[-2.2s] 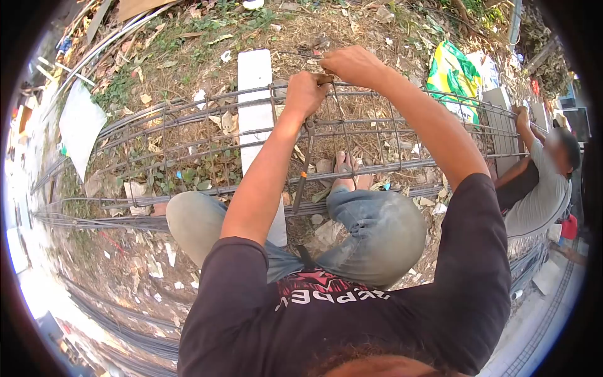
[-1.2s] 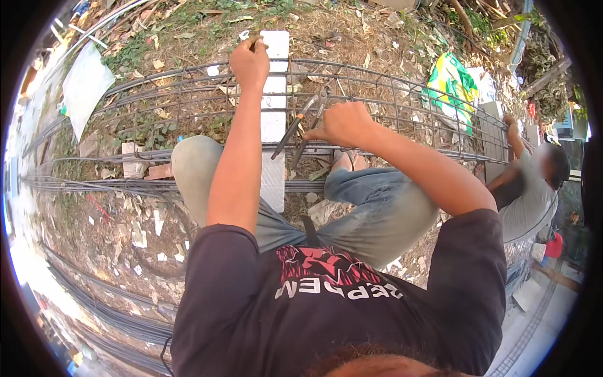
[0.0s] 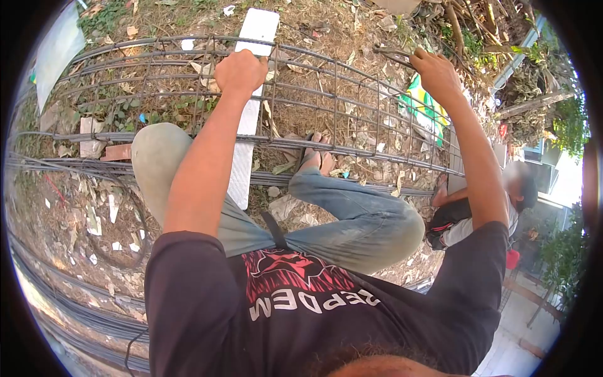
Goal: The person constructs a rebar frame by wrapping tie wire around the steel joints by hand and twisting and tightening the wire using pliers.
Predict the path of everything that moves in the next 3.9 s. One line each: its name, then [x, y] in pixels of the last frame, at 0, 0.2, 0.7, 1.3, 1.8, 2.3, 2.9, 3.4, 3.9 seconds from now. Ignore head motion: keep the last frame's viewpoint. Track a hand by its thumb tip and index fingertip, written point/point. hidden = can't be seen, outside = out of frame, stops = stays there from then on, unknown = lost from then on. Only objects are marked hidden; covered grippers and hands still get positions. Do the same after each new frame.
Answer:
metal pliers with dark and orange handles: [399, 57] [373, 50] [361, 51] [363, 71] [371, 79] [370, 58] [371, 70] [365, 51] [371, 62]
right hand: [421, 72]/[414, 63] [397, 56]/[388, 45] [386, 49]/[371, 37] [374, 87]/[381, 72] [375, 89]/[380, 79] [381, 63]/[381, 56] [374, 86]/[385, 84] [380, 55]/[382, 39] [379, 69]/[397, 72]

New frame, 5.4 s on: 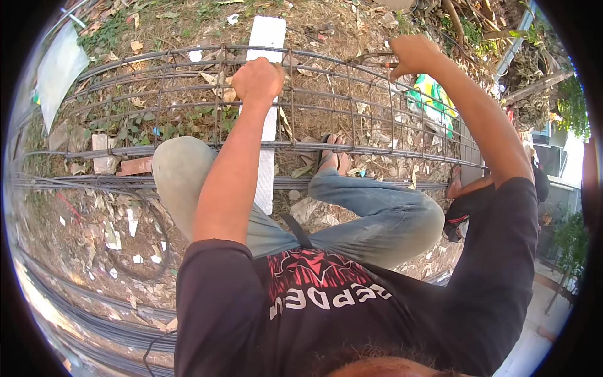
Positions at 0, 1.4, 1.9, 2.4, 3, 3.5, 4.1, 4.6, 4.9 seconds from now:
metal pliers with dark and orange handles: [379, 59] [384, 63] [379, 57] [381, 75] [380, 94] [392, 85] [381, 75] [377, 78] [347, 91]
right hand: [390, 65]/[400, 52] [385, 61]/[404, 64] [387, 61]/[401, 55] [390, 83]/[390, 85] [397, 87]/[399, 87] [388, 96]/[399, 86] [376, 79]/[377, 86] [375, 86]/[379, 93] [350, 96]/[356, 81]

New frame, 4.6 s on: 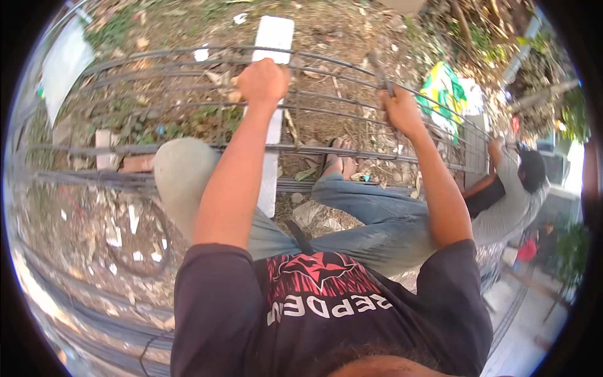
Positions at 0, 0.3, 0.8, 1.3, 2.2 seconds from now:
metal pliers with dark and orange handles: [384, 83] [354, 95] stops
left hand: [285, 67]/[272, 74] [288, 69]/[279, 70] [124, 200]/[118, 203] [174, 227]/[155, 242] [159, 186]/[120, 145]
right hand: [382, 91]/[386, 98] [357, 100]/[363, 85] [417, 77]/[417, 66] [354, 117]/[367, 97] [472, 115]/[473, 90]

